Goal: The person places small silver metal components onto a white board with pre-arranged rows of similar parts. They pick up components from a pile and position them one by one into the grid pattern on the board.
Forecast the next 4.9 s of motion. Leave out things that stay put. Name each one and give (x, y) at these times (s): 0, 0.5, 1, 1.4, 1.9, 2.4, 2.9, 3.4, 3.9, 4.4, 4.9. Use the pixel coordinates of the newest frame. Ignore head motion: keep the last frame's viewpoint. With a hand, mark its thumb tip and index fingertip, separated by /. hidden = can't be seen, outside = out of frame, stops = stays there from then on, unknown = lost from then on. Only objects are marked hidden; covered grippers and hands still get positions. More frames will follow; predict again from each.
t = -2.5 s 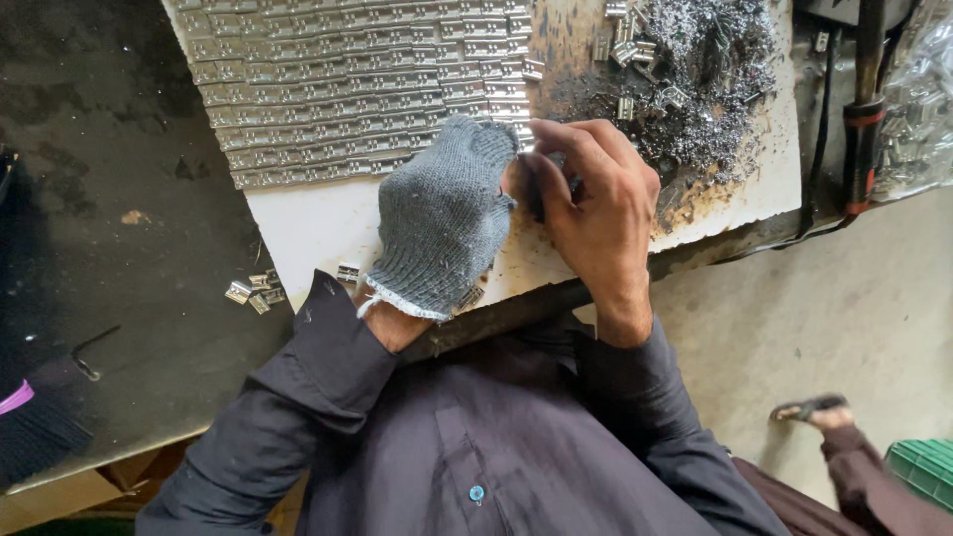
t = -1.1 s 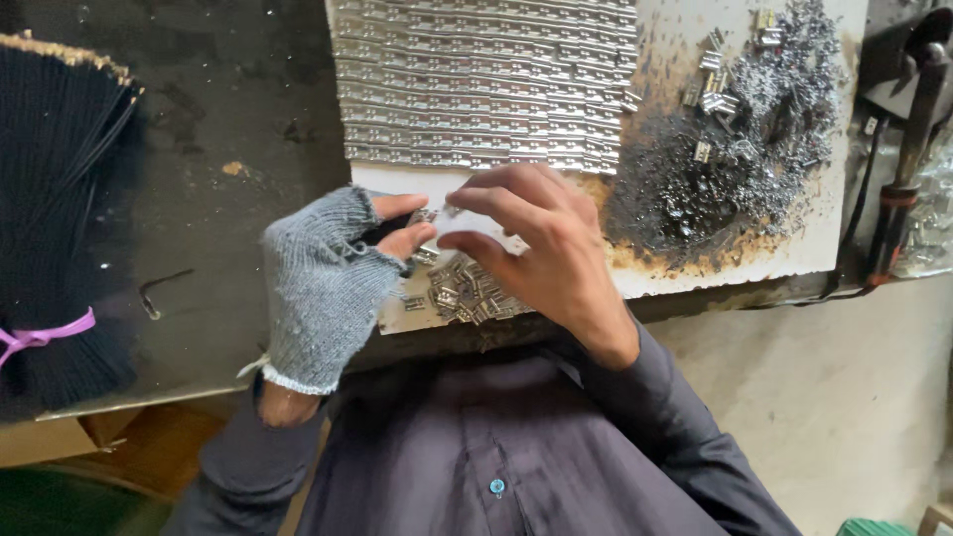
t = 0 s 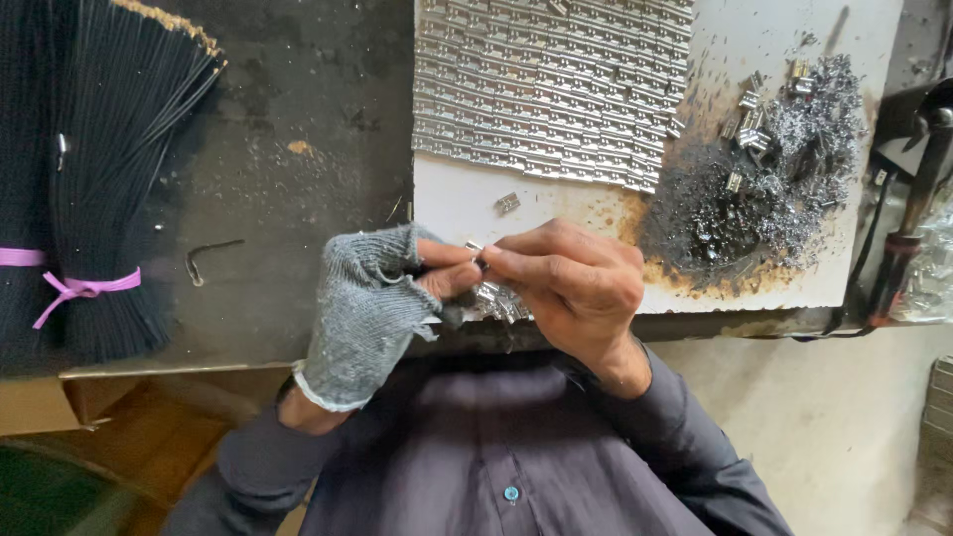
small silver metal clip: (506, 204) (506, 204) (506, 204) (506, 204) (508, 203) (509, 203) (510, 203) (507, 206) (505, 206) (491, 189) (487, 178)
small silver metal clip: (475, 249) (476, 248) (454, 235) (448, 219) (440, 198) (431, 162) (432, 160) (432, 160) (432, 160) hidden hidden
small silver metal clip: hidden hidden (495, 262) (476, 230) (457, 199) (450, 168) (452, 167) (452, 167) (452, 167) (452, 167) hidden
small silver metal clip: hidden hidden hidden hidden hidden hidden hidden (382, 233) (481, 206) (477, 189) (469, 175)
left hand: (477, 273)/(475, 256) (470, 263)/(473, 247) (465, 252)/(466, 226) (423, 224)/(437, 203) (433, 206)/(425, 190) (432, 174)/(402, 133) (398, 181)/(383, 146) (393, 242)/(382, 227) (478, 218)/(461, 203) (469, 219)/(475, 184) (464, 189)/(466, 160)
right hand: (512, 263)/(495, 249) (493, 255)/(490, 241) (493, 263)/(502, 252) (518, 441)/(514, 430) (481, 203)/(470, 191) (470, 187)/(459, 169) (519, 202)/(510, 183) (517, 219)/(506, 201) (520, 217)/(508, 198) (504, 201)/(498, 183) (492, 188)/(501, 159)

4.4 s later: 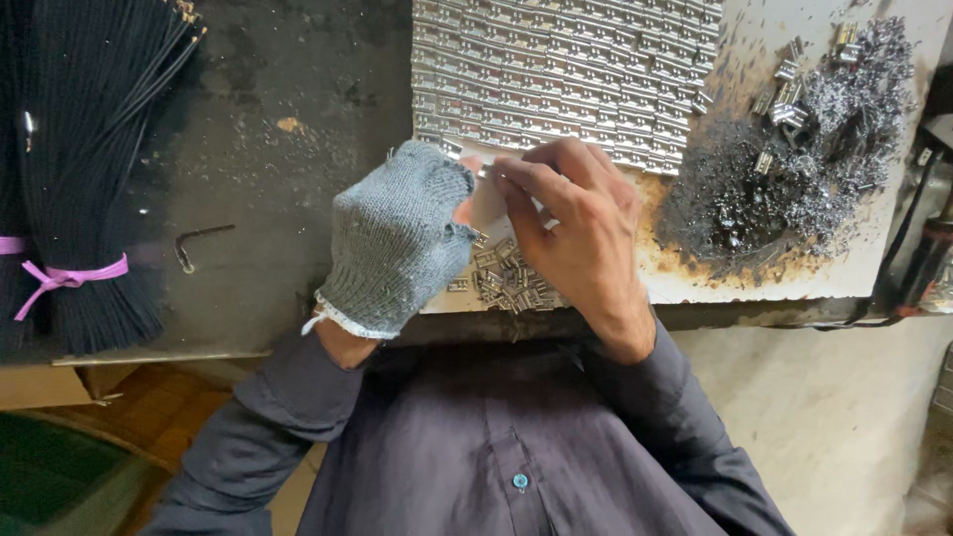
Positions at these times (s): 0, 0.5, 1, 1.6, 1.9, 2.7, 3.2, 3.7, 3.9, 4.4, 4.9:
small silver metal clip: (478, 170) (470, 154) (469, 151) (469, 151) hidden hidden hidden hidden hidden hidden hidden
small silver metal clip: hidden hidden hidden (547, 197) (524, 165) (527, 158) (527, 158) hidden hidden hidden hidden
small silver metal clip: hidden hidden hidden hidden hidden hidden hidden hidden hidden (558, 235) (580, 210)
left hand: (470, 202)/(476, 164) (464, 170)/(466, 138) (465, 236)/(477, 208) (519, 221)/(507, 193) (507, 200)/(509, 164) (505, 233)/(503, 217) (515, 215)/(519, 204) (543, 184)/(538, 167) (545, 211)/(537, 203) (542, 233)/(537, 217) (533, 232)/(544, 213)
right hand: (507, 182)/(501, 163) (495, 169)/(504, 137) (529, 217)/(517, 192) (544, 205)/(552, 178) (547, 189)/(538, 164) (573, 203)/(568, 195) (582, 225)/(573, 196) (567, 176)/(582, 140) (565, 233)/(564, 200) (582, 245)/(575, 230) (598, 225)/(591, 188)

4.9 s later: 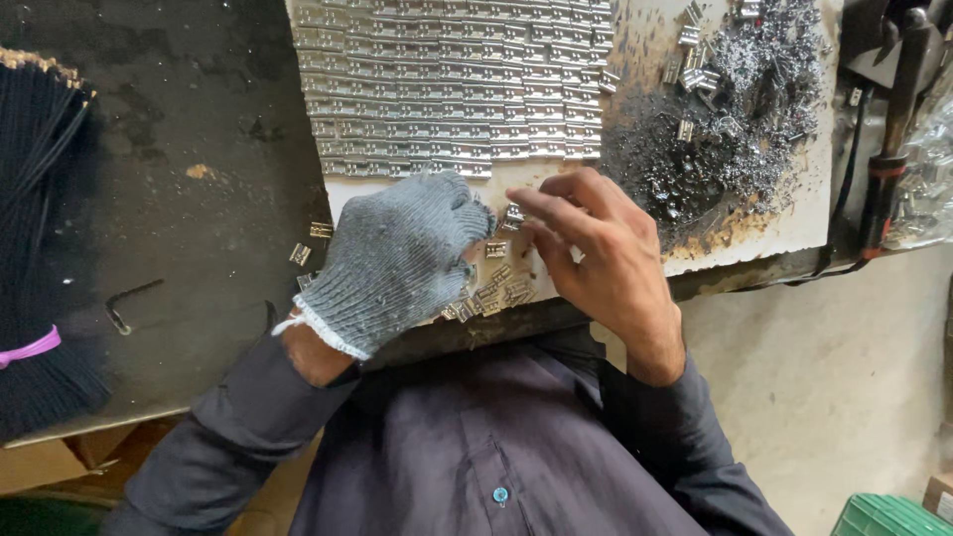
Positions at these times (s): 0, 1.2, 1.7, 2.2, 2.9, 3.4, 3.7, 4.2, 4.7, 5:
small silver metal clip: (512, 217) (532, 189) (530, 201) (530, 201) hidden hidden hidden hidden hidden hidden
small silver metal clip: hidden hidden hidden hidden hidden hidden hidden (514, 277) (574, 206) (581, 194)
left hand: (469, 247)/(476, 226) (513, 227)/(502, 205) (492, 209)/(496, 193) (504, 205)/(494, 186) (486, 259)/(486, 240) (531, 214)/(537, 192) (542, 188)/(548, 163) (501, 279)/(492, 257) (503, 247)/(521, 224) (528, 239)/(534, 217)
right hand: (534, 228)/(517, 194) (548, 205)/(545, 190) (558, 211)/(543, 197) (549, 196)/(529, 166) (546, 198)/(541, 183) (576, 196)/(570, 172) (576, 172)/(577, 142) (538, 292)/(528, 260) (587, 210)/(581, 198) (598, 214)/(586, 192)

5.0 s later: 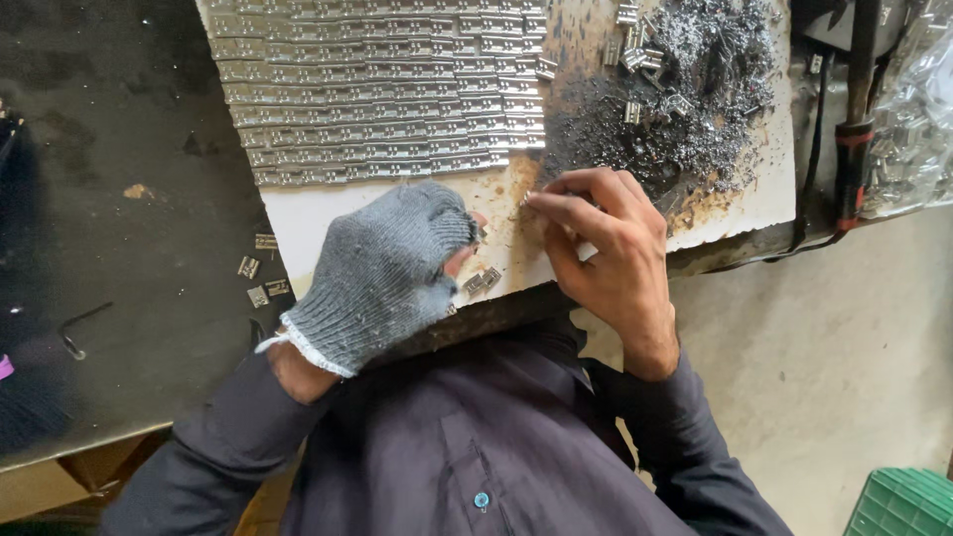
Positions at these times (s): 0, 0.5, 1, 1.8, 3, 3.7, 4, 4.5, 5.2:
small silver metal clip: (529, 199) (550, 199) (547, 160) (533, 165) hidden hidden hidden hidden hidden
small silver metal clip: hidden hidden hidden hidden (337, 349) (337, 349) (342, 351) (337, 265) (326, 222)
left hand: (471, 251)/(475, 228) (513, 226)/(515, 211) (536, 184)/(534, 166) (471, 303)/(449, 285) (290, 229)/(266, 215) (286, 234)/(250, 215) (335, 374)/(333, 351) (339, 284)/(334, 250) (340, 253)/(319, 209)
right hand: (550, 218)/(533, 197) (569, 205)/(556, 178) (559, 171)/(556, 148) (511, 281)/(500, 269) (341, 227)/(322, 213) (379, 300)/(371, 283) (381, 274)/(372, 246) (411, 263)/(387, 245) (372, 224)/(354, 188)

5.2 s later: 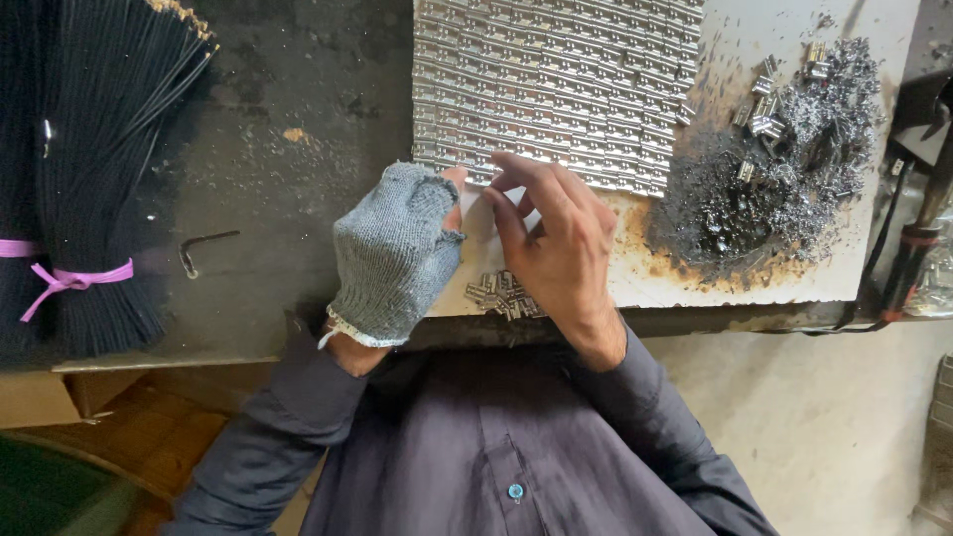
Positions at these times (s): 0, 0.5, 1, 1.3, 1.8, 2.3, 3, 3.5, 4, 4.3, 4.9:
small silver metal clip: hidden hidden (513, 244) (512, 241) (516, 260) (511, 264) (528, 214) (512, 180) (514, 176) (514, 176) hidden
left hand: (456, 211)/(462, 163) (483, 299)/(471, 276) (496, 257)/(476, 242) (507, 259)/(505, 213) (498, 257)/(508, 239) (508, 284)/(521, 258) (473, 250)/(486, 221) (493, 220)/(500, 173) (461, 305)/(476, 285) (531, 248)/(511, 222) (521, 219)/(525, 190)
right hand: (493, 192)/(498, 153) (523, 285)/(511, 261) (528, 249)/(531, 237) (527, 249)/(527, 227) (507, 276)/(525, 248) (515, 264)/(538, 250) (554, 208)/(553, 184) (528, 201)/(523, 178) (538, 223)/(530, 205) (565, 232)/(558, 204) (565, 197)/(573, 159)

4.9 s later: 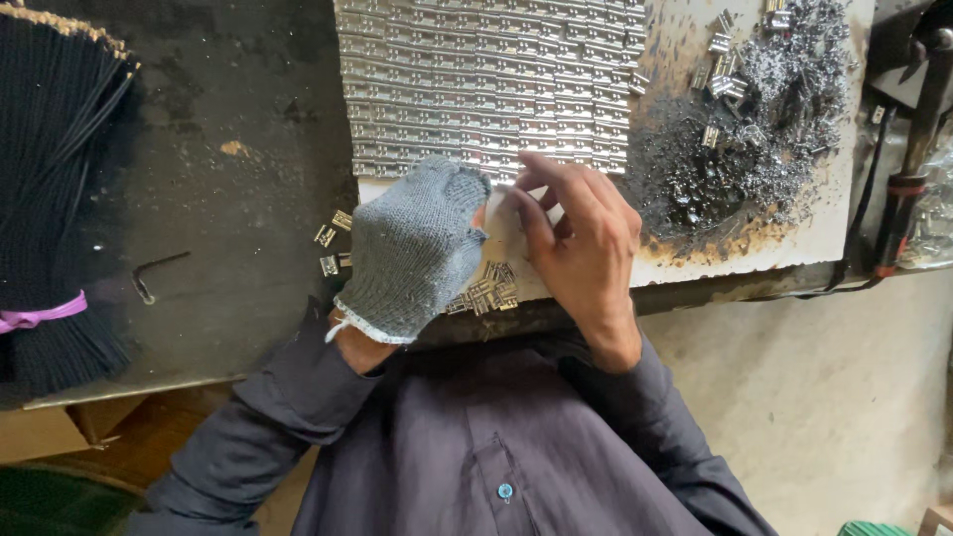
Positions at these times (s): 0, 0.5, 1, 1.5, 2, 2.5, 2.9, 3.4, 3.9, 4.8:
small silver metal clip: hidden hidden hidden hidden hidden hidden hidden (478, 300) (546, 245) (621, 174)
left hand: (479, 220)/(478, 190) (500, 258)/(480, 240) (518, 238)/(526, 203) (515, 225)/(514, 210) (472, 248)/(483, 232) (520, 240)/(529, 228) (567, 202)/(561, 185) (467, 320)/(463, 279) (486, 250)/(482, 243) (592, 200)/(592, 183)
right hand: (522, 191)/(522, 152) (548, 234)/(541, 217) (555, 221)/(548, 202) (546, 207)/(546, 186) (552, 240)/(545, 228) (579, 224)/(575, 205) (589, 195)/(591, 168) (498, 314)/(486, 290) (547, 257)/(550, 221) (614, 183)/(636, 145)

